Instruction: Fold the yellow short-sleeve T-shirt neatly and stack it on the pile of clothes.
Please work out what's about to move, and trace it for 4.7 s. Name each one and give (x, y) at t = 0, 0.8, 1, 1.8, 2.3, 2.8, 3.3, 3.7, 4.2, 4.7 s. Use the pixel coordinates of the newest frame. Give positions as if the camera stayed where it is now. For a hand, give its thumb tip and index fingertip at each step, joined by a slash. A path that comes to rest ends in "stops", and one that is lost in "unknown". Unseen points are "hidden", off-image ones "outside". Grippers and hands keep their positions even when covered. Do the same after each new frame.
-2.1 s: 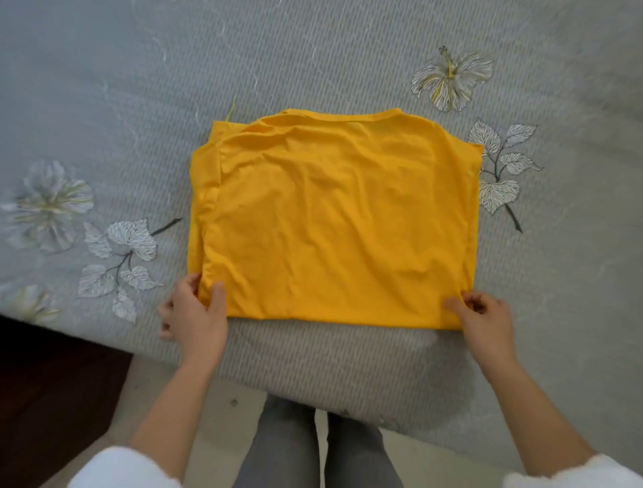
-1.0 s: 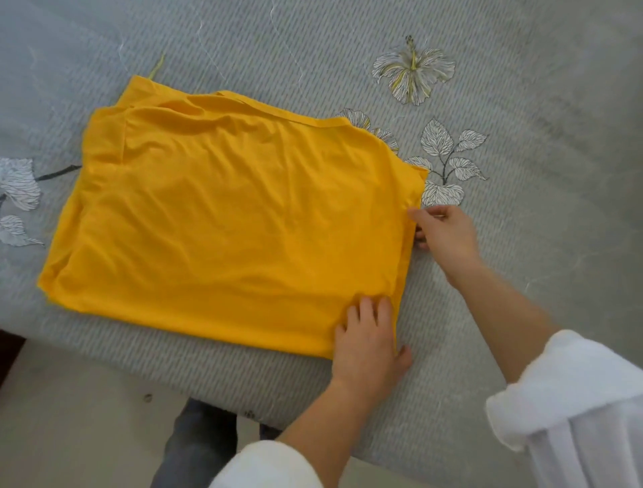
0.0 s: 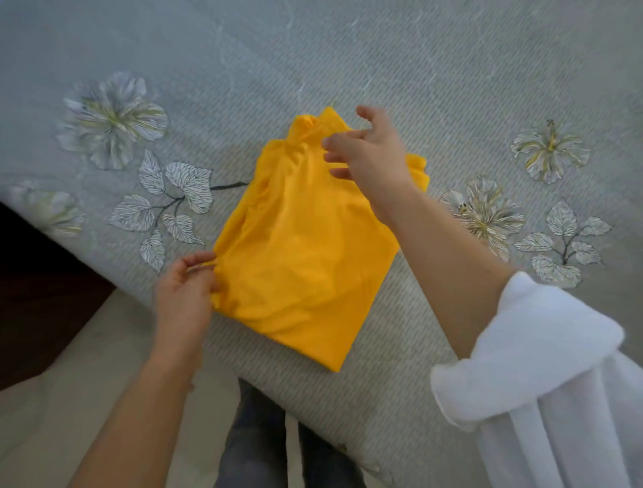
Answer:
yellow T-shirt: (311, 241) (338, 248) (351, 292) (362, 309) outside hidden hidden hidden hidden hidden
left hand: (221, 277)/(221, 255) (245, 272)/(234, 261) (249, 265)/(232, 251) (317, 272)/(300, 280) outside unknown
right hand: (324, 146)/(354, 115) (416, 275)/(424, 278) (434, 350)/(447, 369) (445, 293)/(456, 295) outside unknown

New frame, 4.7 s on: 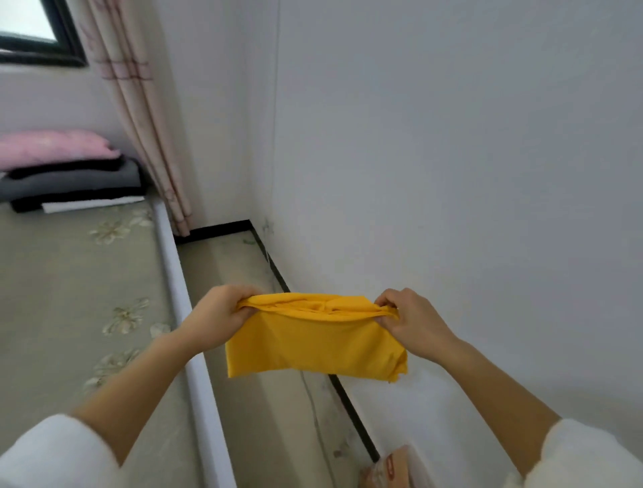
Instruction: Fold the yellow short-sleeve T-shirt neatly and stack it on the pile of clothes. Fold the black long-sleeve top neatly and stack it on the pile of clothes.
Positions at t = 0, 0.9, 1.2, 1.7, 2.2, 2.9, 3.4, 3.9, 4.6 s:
yellow T-shirt: (316, 334) (191, 162) (151, 137) (65, 105) (41, 115) (61, 149) (59, 141) (59, 141) hidden
left hand: (258, 305)/(269, 305) (147, 148)/(150, 146) (102, 129)/(106, 126) outside/(2, 86) outside (29, 139)/(17, 142) (46, 134)/(36, 138) (77, 157)/(63, 164) (116, 359)/(93, 393)
right hand: (375, 315)/(372, 309) (217, 141)/(219, 141) (175, 117)/(176, 117) (91, 90)/(94, 91) (67, 98)/(65, 95) (78, 134)/(85, 134) (89, 132)/(87, 130) (103, 150)/(88, 149) (107, 337)/(58, 359)

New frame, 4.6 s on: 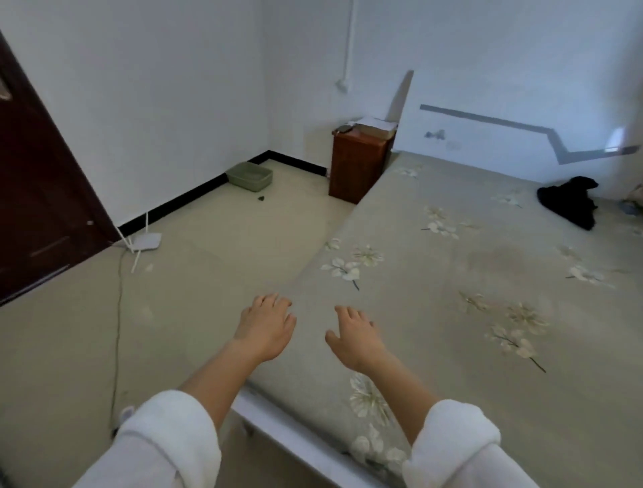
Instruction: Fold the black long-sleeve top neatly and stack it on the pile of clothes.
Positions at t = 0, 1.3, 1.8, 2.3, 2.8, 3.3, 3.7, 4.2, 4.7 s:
left hand: (292, 310)/(289, 298) (217, 156)/(220, 157) (302, 127)/(305, 130) (371, 115)/(374, 117) (408, 122)/(409, 125) (445, 140)/(448, 143) (460, 168)/(465, 170) (498, 184)/(506, 183) (499, 184)/(507, 184)
right hand: (327, 327)/(338, 304) (236, 169)/(248, 166) (316, 144)/(328, 145) (388, 130)/(399, 138) (420, 134)/(428, 141) (450, 156)/(457, 163) (467, 178)/(475, 185) (493, 189)/(504, 193) (532, 193)/(545, 193)

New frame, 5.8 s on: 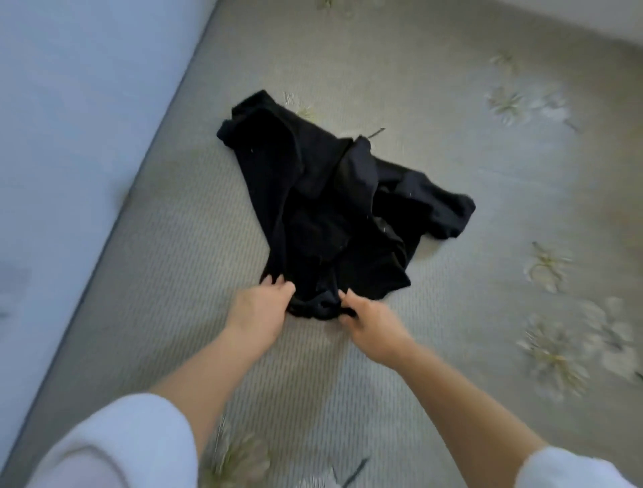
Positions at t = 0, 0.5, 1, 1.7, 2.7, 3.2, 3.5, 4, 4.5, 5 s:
black long-sleeve top: (332, 201) (383, 365) outside hidden outside outside outside outside outside (453, 319)
left hand: (279, 292)/(288, 275) (337, 439)/(330, 448) unknown
right hand: (339, 315)/(335, 288) (443, 448)/(455, 441) unknown

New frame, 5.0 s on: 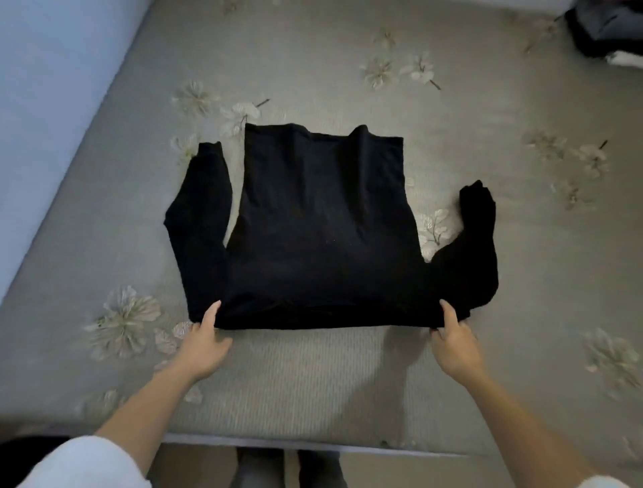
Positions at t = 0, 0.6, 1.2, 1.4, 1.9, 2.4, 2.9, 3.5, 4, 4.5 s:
black long-sleeve top: (323, 236) (325, 244) (320, 264) (320, 264) (314, 244) (321, 234) (336, 239) (336, 239) (369, 243) (358, 244)
left hand: (229, 336)/(216, 298) (279, 358)/(290, 341) (290, 232)/(293, 224) (283, 182)/(281, 172) (252, 141)/(245, 138) (288, 151)/(280, 136) (315, 204)/(306, 185) (421, 278)/(403, 257) (434, 286)/(410, 263) (438, 302)/(421, 277)
right hand: (434, 330)/(444, 299) (373, 362)/(371, 346) (379, 236)/(375, 232) (372, 184)/(371, 179) (393, 157)/(398, 158) (373, 163)/(381, 147) (386, 204)/(399, 188) (501, 253)/(514, 251) (528, 274)/(528, 267) (493, 200)/(491, 183)

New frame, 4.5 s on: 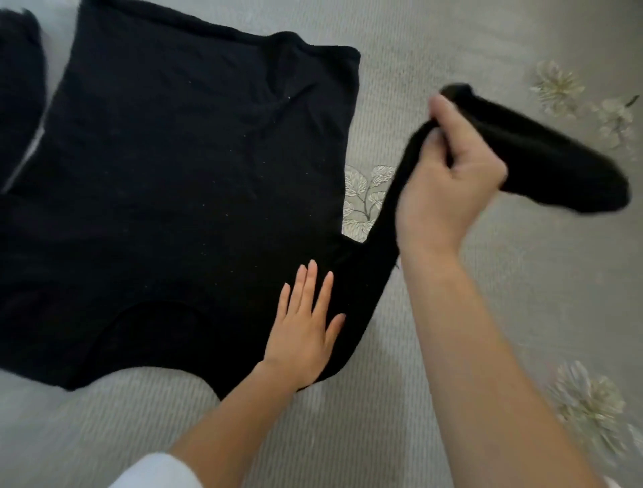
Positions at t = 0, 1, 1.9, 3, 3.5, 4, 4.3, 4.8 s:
black long-sleeve top: (196, 201) (217, 215) (190, 203) (145, 189) (137, 185) (104, 175) (63, 176) (206, 190)
left hand: (339, 310)/(325, 266) (152, 110)/(143, 120) (145, 93)/(145, 78) outside outside outside outside (48, 218)/(69, 174)
right hand: (436, 136)/(438, 100) (287, 241)/(304, 214) (241, 236)/(248, 237) (25, 237)/(46, 196) (21, 241)/(44, 206) (26, 241)/(47, 209) (25, 242)/(44, 205) (138, 204)/(138, 182)

